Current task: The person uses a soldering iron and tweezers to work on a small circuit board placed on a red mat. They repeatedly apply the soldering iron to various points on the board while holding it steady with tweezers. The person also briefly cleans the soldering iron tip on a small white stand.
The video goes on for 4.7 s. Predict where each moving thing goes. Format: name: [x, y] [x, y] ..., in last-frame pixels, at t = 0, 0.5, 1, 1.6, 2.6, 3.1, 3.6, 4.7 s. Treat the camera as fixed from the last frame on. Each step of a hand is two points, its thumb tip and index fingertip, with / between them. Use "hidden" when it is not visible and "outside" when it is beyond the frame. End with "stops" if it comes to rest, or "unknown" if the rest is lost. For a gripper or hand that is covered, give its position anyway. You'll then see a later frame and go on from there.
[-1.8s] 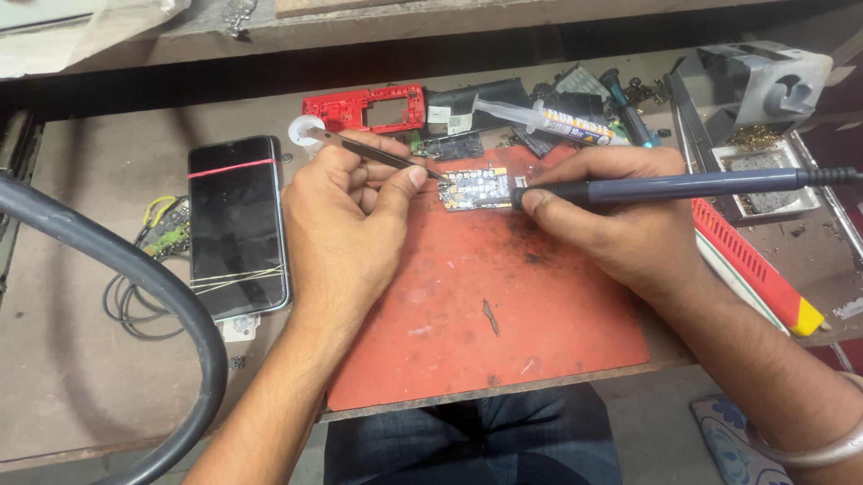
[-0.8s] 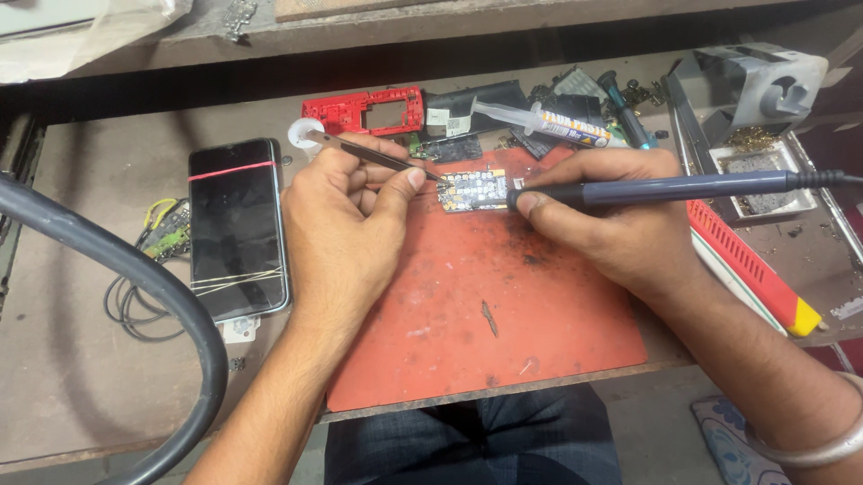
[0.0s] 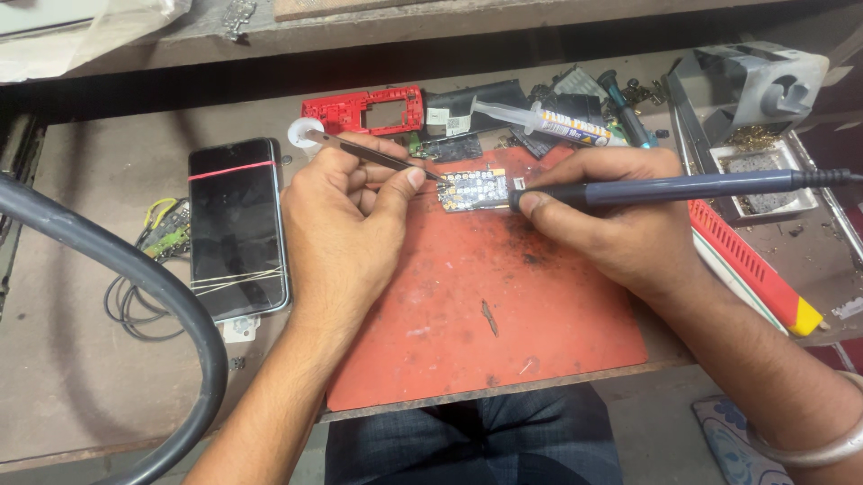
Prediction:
blue-grey soldering iron: [643, 189] [629, 182] [629, 181] [626, 181] stops
right hand: [530, 204]/[532, 193] [523, 180]/[521, 171] [521, 181]/[521, 170] [521, 182]/[519, 170] [513, 196]/[511, 181] stops

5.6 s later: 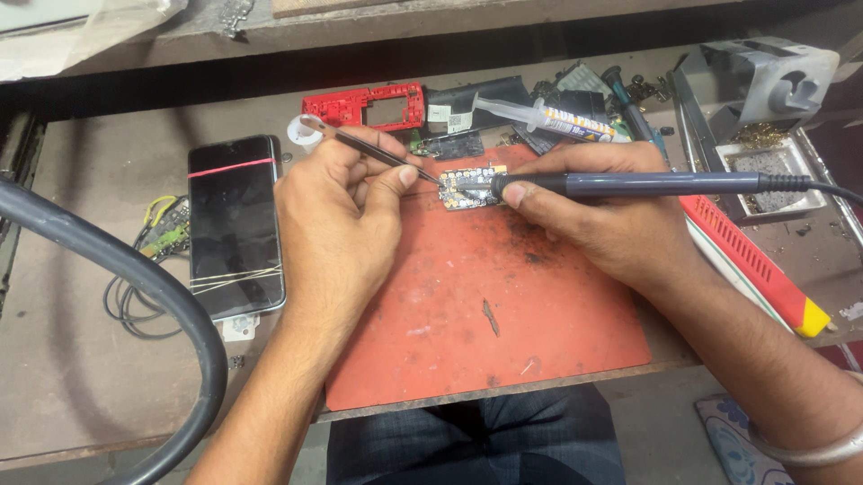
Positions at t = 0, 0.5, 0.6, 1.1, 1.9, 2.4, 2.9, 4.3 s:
metal tweezers: [371, 150] [372, 148] [367, 144] [374, 144] [421, 192] [423, 196] [425, 198] [360, 134]
left hand: [402, 169]/[399, 155] [403, 171]/[401, 158] [397, 164]/[393, 149] [405, 163]/[401, 145] [446, 204]/[445, 181] [445, 203]/[441, 185] [444, 206]/[441, 188] [389, 139]/[379, 143]

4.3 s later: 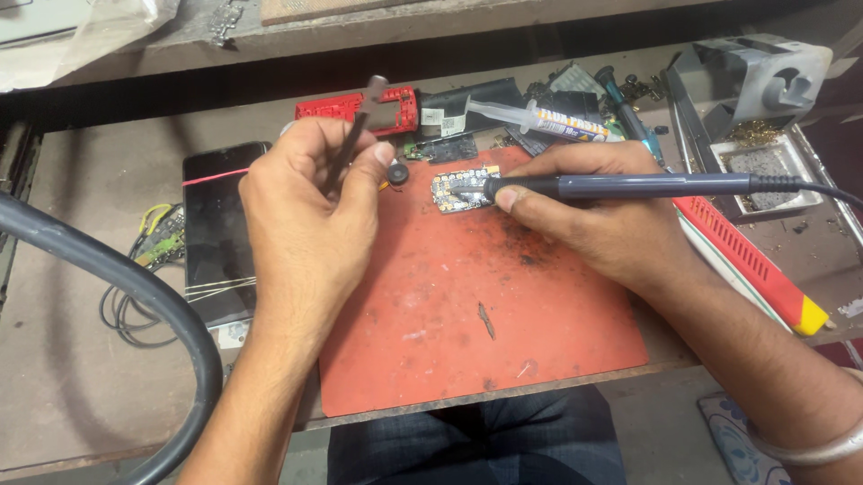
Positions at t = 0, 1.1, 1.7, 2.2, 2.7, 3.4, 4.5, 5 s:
metal tweezers: [351, 139] [365, 83] [416, 105] [419, 122] [359, 140] stops
left hand: [380, 143]/[371, 148] [373, 126]/[391, 117] [384, 158]/[415, 135] [415, 154]/[425, 137] [388, 152]/[373, 136] [392, 159]/[378, 141] stops

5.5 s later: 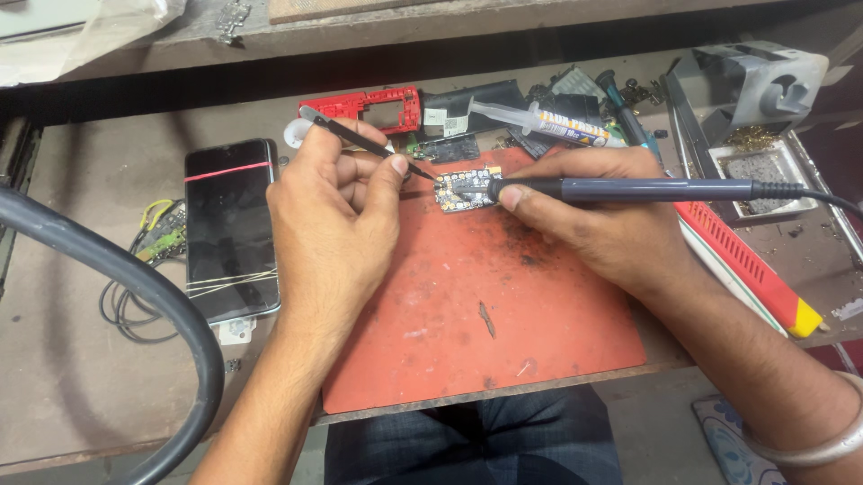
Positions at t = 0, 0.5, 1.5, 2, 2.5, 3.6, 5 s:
blue-grey soldering iron: [619, 190] [621, 190] [616, 189] [618, 189] [617, 190] [617, 189] [616, 168]
right hand: [511, 197]/[511, 185] [509, 197]/[512, 184] [507, 198]/[507, 183] [509, 197]/[509, 185] [510, 197]/[510, 187] [510, 197]/[513, 184] [506, 170]/[501, 164]

